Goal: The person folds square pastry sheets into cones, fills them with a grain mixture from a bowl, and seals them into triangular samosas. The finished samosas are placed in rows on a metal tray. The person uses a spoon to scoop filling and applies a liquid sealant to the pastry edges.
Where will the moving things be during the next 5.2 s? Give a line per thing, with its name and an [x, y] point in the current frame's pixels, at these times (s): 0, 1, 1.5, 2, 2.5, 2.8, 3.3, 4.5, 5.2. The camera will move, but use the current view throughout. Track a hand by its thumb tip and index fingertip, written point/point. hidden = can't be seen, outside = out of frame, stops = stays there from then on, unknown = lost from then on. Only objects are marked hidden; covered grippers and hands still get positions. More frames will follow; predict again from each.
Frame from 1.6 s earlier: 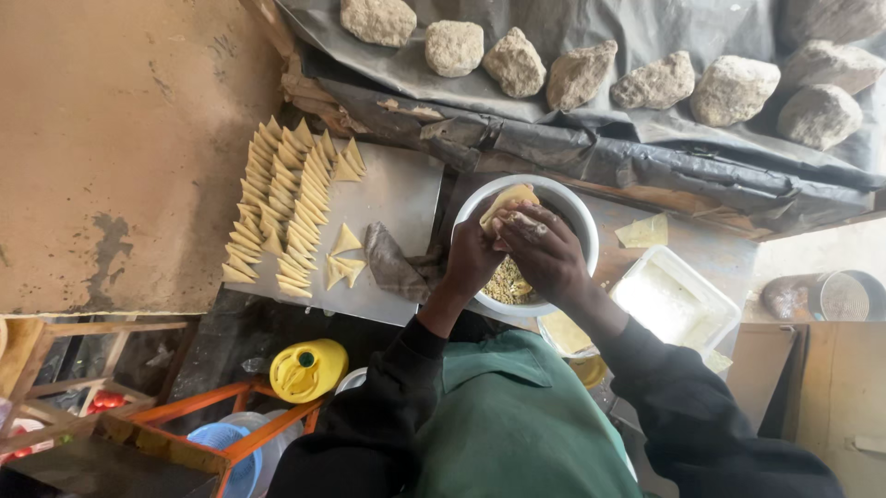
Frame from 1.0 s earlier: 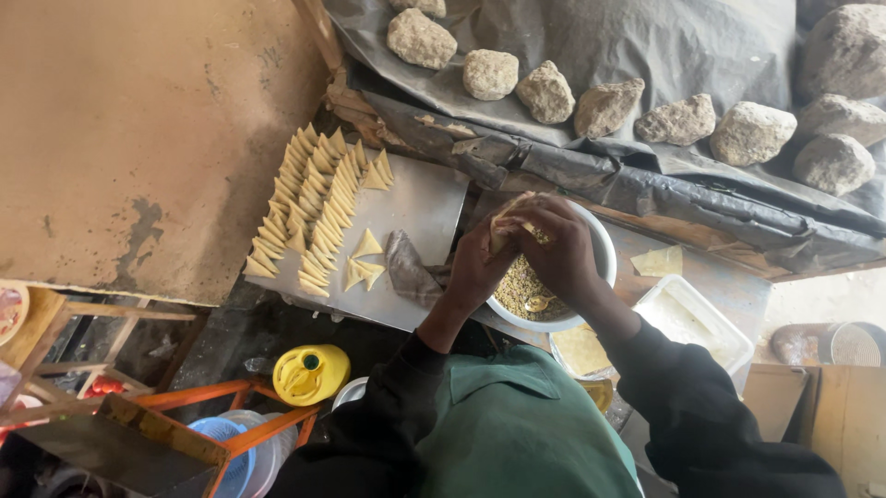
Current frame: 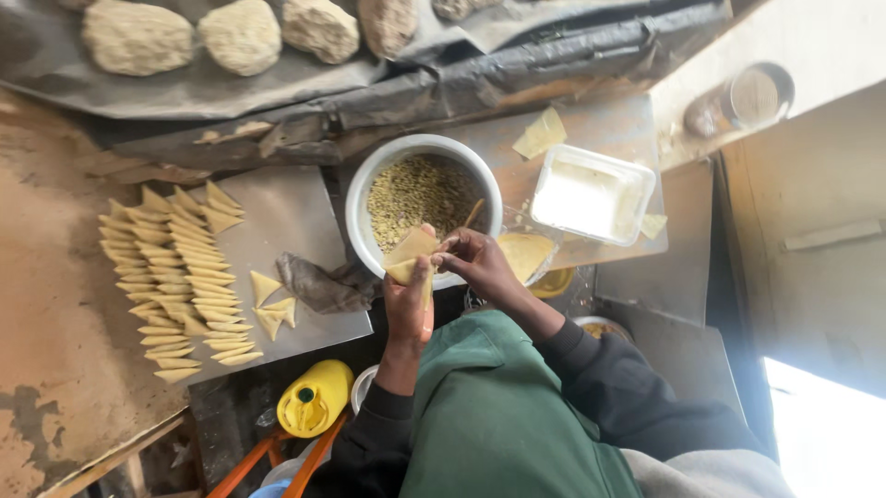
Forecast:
filled pastry samosa: [413, 259] [488, 250] [466, 274] [436, 280] [426, 274] [428, 286] [443, 290] [379, 380] [305, 327]
left hand: [423, 259]/[419, 234] [491, 253]/[497, 235] [468, 282]/[479, 254] [441, 287]/[442, 258] [434, 288]/[431, 264] [437, 297]/[437, 269] [454, 299]/[445, 267] [393, 383]/[386, 362] [324, 322]/[286, 325]
right hand: [437, 256]/[439, 250] [556, 240]/[533, 223] [511, 302]/[479, 261] [480, 263]/[445, 231] [476, 294]/[430, 277] [482, 272]/[447, 250] [449, 282]/[437, 250] [406, 369]/[389, 342] [515, 317]/[510, 302]

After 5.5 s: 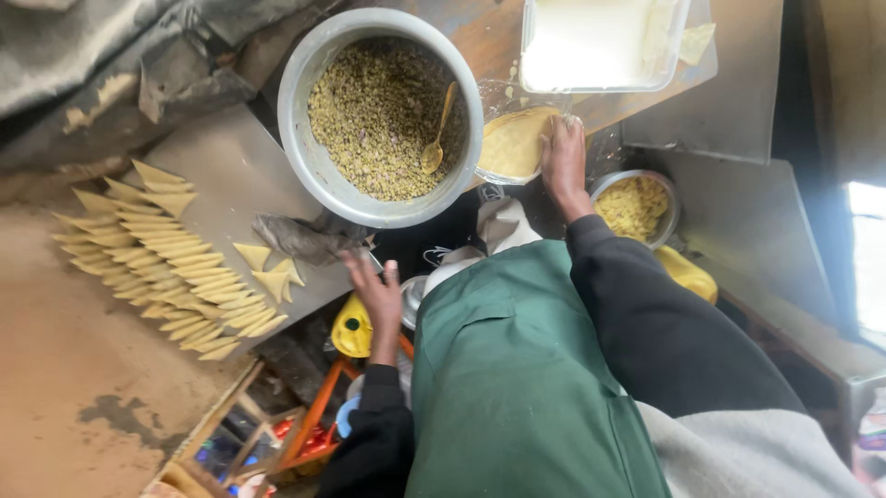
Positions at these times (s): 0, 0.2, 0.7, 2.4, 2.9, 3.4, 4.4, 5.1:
thin yellow pastry sheet: [515, 142] [510, 141] [499, 152] [504, 120] [500, 122] [506, 121] [507, 110] [521, 113]
left hand: [391, 262]/[361, 246] [452, 241]/[433, 222] [455, 180]/[466, 177] [492, 160]/[493, 145] [484, 154]/[488, 133] [483, 156]/[487, 156] [493, 135]/[499, 120] [506, 103]/[499, 98]
right hand: [545, 139]/[553, 117] [547, 131]/[555, 122] [494, 203]/[490, 190] unknown

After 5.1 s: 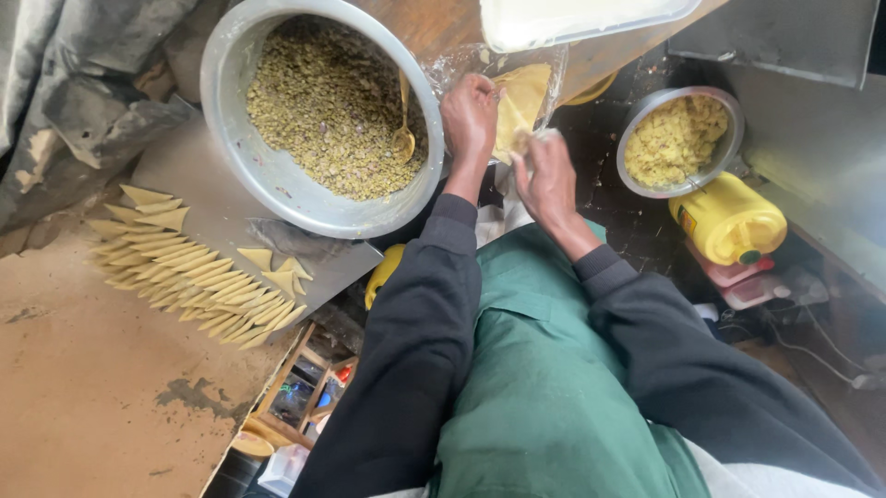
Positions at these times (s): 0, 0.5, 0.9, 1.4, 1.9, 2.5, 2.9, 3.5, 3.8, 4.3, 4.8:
thin yellow pastry sheet: [516, 105] [446, 86] [432, 79] stops
thin yellow pastry sheet: hidden [484, 138] [484, 138] [493, 130] [488, 116] [488, 128] [473, 172] [506, 246] [517, 242] [502, 179] [504, 128]
left hand: [497, 93]/[489, 88] [466, 192]/[454, 181] [487, 177]/[487, 167] [483, 167]/[489, 158] [502, 136]/[502, 123] [498, 143]/[492, 134] [448, 206]/[447, 197] [485, 251]/[487, 244] [508, 246]/[513, 235] [457, 185]/[455, 177] [482, 162]/[485, 135]
right hand: [514, 158]/[521, 135] [511, 112]/[518, 89] [544, 118]/[544, 107] [524, 147]/[523, 139] [527, 120]/[536, 103] [503, 143]/[509, 107] [521, 118]/[535, 100] [524, 255]/[498, 221] [528, 262]/[502, 224] [525, 172]/[526, 158] [551, 145]/[542, 112]

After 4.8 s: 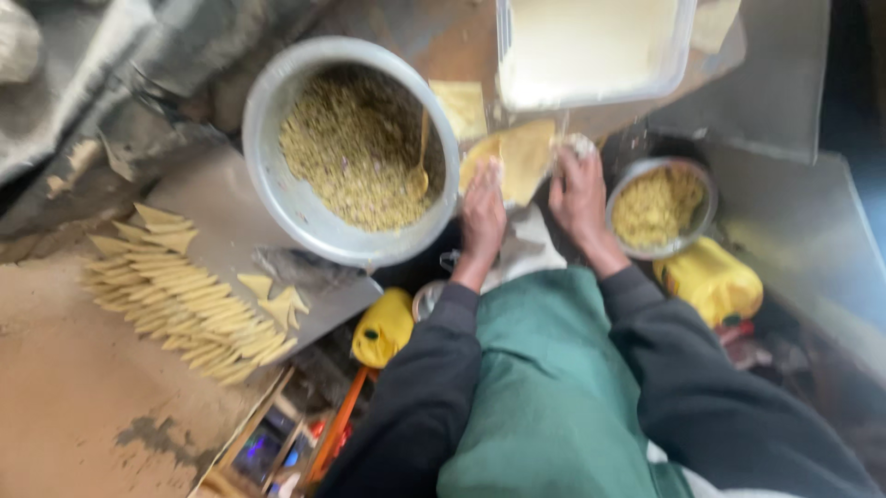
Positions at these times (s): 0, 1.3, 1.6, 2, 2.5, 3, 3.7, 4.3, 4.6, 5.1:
thin yellow pastry sheet: [518, 156] [515, 153] [503, 146] [508, 159] [505, 161] [527, 152] [529, 114] [488, 181] [442, 189] [442, 189]
thin yellow pastry sheet: hidden hidden hidden hidden hidden hidden hidden hidden [486, 183] [496, 131]
left hand: [496, 187]/[500, 162] [508, 177]/[514, 166] [495, 182]/[502, 177] [491, 182]/[497, 183] [488, 180]/[495, 181] [498, 160]/[501, 140] [505, 112]/[495, 109] [494, 201]/[467, 170] [477, 220]/[456, 192] [471, 181]/[481, 176]
right hand: [560, 174]/[553, 143] [579, 89]/[569, 63] [528, 169]/[510, 146] [534, 205]/[515, 176] [530, 201]/[509, 171] [551, 151]/[562, 144] [539, 187]/[524, 160] [516, 164]/[521, 145] [527, 178]/[526, 156] [492, 184]/[490, 172]

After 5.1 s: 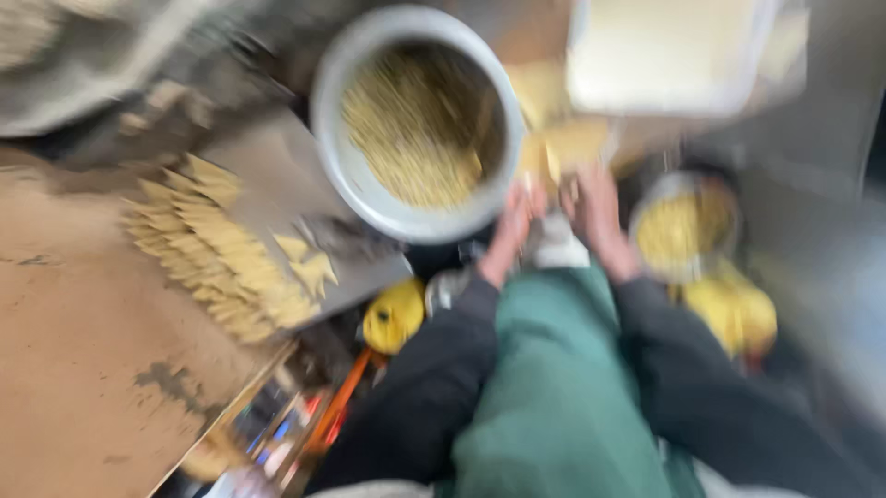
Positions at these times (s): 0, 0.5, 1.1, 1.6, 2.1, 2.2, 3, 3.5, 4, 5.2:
thin yellow pastry sheet: [568, 148] [562, 197] [584, 199] [579, 201] [496, 252] [489, 259] [537, 265] [531, 194] [527, 186] [535, 181]
left hand: [531, 195]/[541, 192] [553, 246]/[548, 234] [560, 261]/[555, 251] [551, 250]/[544, 233] [466, 275]/[466, 265] [467, 282]/[467, 272] [510, 252]/[521, 238] [517, 217]/[516, 196] [533, 222]/[531, 200] [523, 215]/[529, 215]
right hand: [562, 196]/[562, 184] [574, 230]/[574, 226] [570, 245]/[562, 243] [559, 237]/[552, 233] [551, 250]/[548, 227] [544, 253]/[541, 233] [557, 260]/[556, 248] [565, 200]/[553, 179] [546, 197]/[527, 172] [556, 202]/[539, 168]

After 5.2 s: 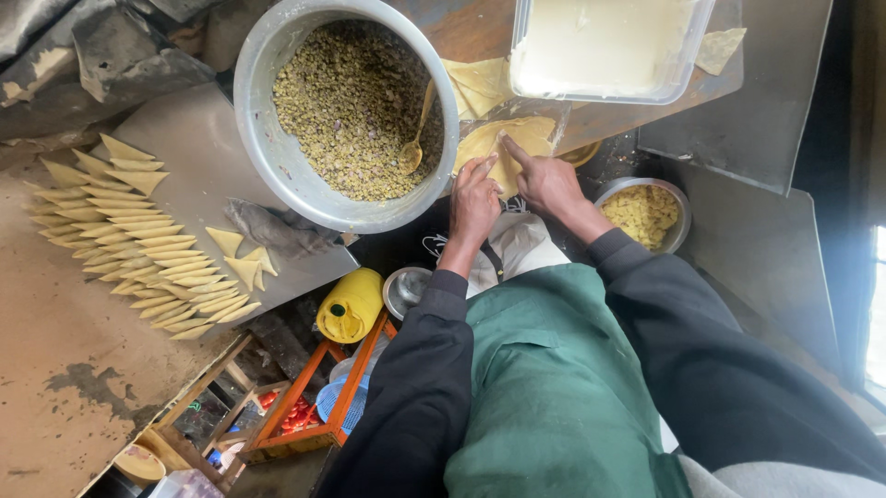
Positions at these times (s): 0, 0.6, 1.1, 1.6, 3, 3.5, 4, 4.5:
thin yellow pastry sheet: [504, 152] [513, 153] [523, 165] [539, 165] [322, 340] [327, 329] [314, 333] [339, 267]
small golden spoon: [417, 137] [417, 137] [417, 137] [417, 137] [417, 137] [417, 137] [434, 143] [401, 201]
left hand: [489, 190]/[495, 190] [484, 182]/[494, 173] [506, 169]/[505, 154] [517, 150]/[510, 146] [289, 357]/[287, 319] [361, 321]/[347, 316] [344, 321]/[331, 320] [363, 269]/[344, 260]
right hand: [525, 177]/[509, 138] [540, 214]/[514, 195] [543, 182]/[551, 177] [525, 216]/[535, 199] [329, 329]/[330, 311] [347, 274]/[317, 272] [454, 136]/[448, 130] [425, 205]/[420, 195]

